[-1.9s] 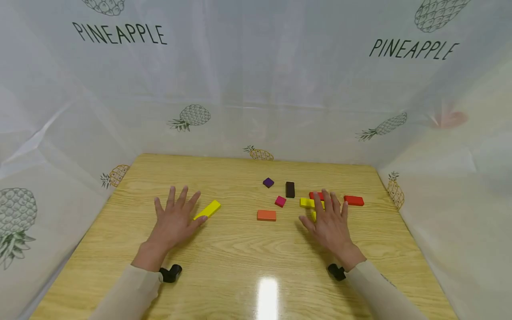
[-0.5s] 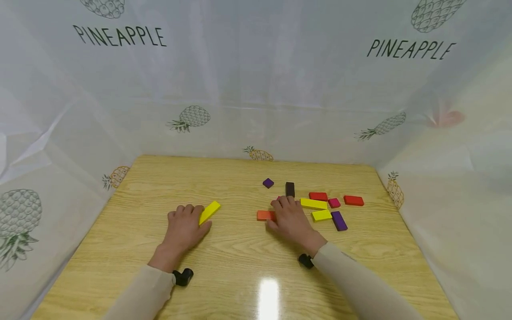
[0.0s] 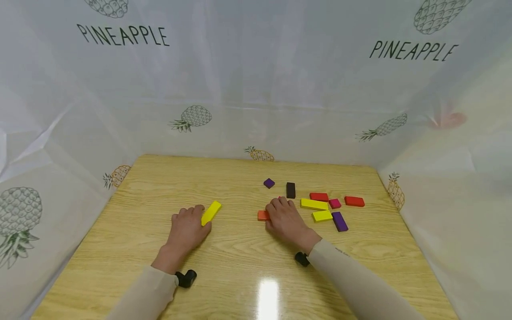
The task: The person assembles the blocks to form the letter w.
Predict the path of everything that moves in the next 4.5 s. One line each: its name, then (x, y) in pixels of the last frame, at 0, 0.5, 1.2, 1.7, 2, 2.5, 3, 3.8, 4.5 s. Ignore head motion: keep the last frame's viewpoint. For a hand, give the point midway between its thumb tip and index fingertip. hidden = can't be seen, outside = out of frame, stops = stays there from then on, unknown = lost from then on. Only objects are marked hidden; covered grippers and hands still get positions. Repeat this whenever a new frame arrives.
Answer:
long yellow block: (210, 213) (217, 216) (217, 218) (229, 222) (229, 221) (227, 221) (227, 218) (230, 222) (232, 224)
left hand: (205, 219) (219, 223) (219, 223) (231, 226) (232, 226) (231, 226) (229, 228) (230, 228) (232, 231)

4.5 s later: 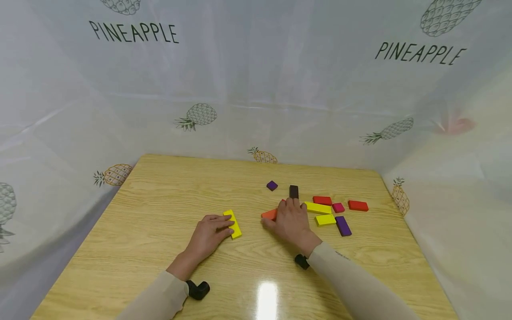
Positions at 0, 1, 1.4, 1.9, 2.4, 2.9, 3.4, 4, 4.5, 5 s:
orange block: (270, 215) (262, 205) (244, 196) (231, 195) (226, 199) stops
left hand: (233, 230) (233, 225) (233, 226) (234, 226) (234, 227) (234, 226) (234, 226) (232, 218) stops
right hand: (275, 219) (267, 210) (248, 197) (232, 197) (228, 200) (228, 200) (228, 201) (236, 199) (257, 198) (279, 202)

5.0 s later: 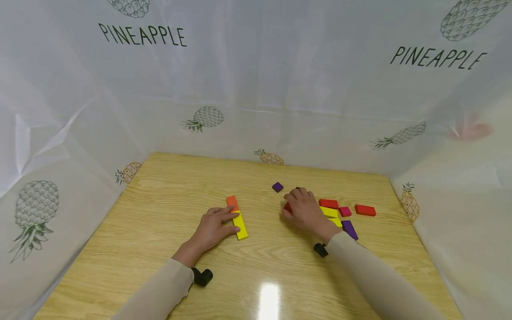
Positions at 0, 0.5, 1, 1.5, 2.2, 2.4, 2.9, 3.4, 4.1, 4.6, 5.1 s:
small pink square block: (288, 206) (288, 206) (289, 206) (285, 208) (265, 226) (260, 232) (252, 244) stops
right hand: (286, 206) (294, 210) (296, 211) (292, 211) (272, 230) (266, 236) (258, 247) (258, 246) (258, 247) (267, 234) (293, 207)

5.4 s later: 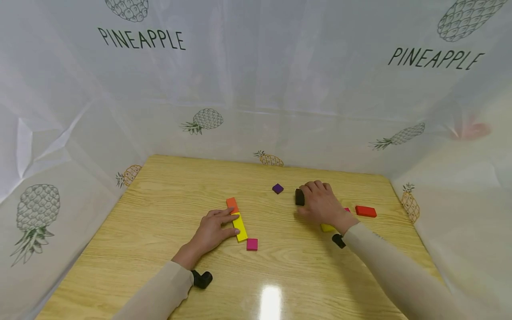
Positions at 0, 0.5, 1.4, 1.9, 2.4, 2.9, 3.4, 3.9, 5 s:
dark brown block: (300, 197) (299, 196) (299, 197) (298, 196) (294, 200) (279, 214) (268, 227) (264, 230) (263, 230)
right hand: (302, 200) (305, 197) (303, 199) (303, 199) (299, 203) (284, 217) (272, 232) (268, 235) (267, 236)

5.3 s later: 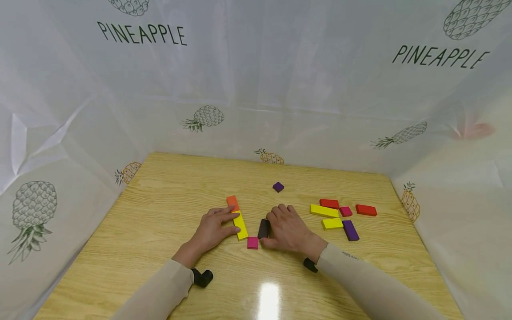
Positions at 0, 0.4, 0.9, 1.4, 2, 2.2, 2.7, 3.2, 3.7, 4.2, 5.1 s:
short yellow block: (332, 223) (332, 223) (332, 223) (332, 223) (332, 222) (333, 222) (325, 224) (320, 226) (315, 222) (296, 215) (270, 207)
right hand: (267, 233) (275, 226) (296, 225) (326, 226) (339, 230) (340, 231) (331, 233) (325, 231) (322, 230) (302, 221) (275, 210)

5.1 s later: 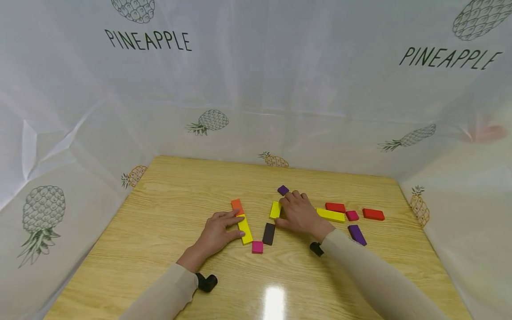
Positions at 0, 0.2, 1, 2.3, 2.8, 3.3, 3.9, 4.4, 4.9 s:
left hand: (244, 228) (244, 228) (244, 228) (244, 229) (244, 228) (244, 228) (244, 224) (272, 221) (279, 227)
right hand: (280, 213) (280, 213) (279, 215) (277, 217) (279, 216) (280, 216) (284, 214) (291, 213) (294, 213)

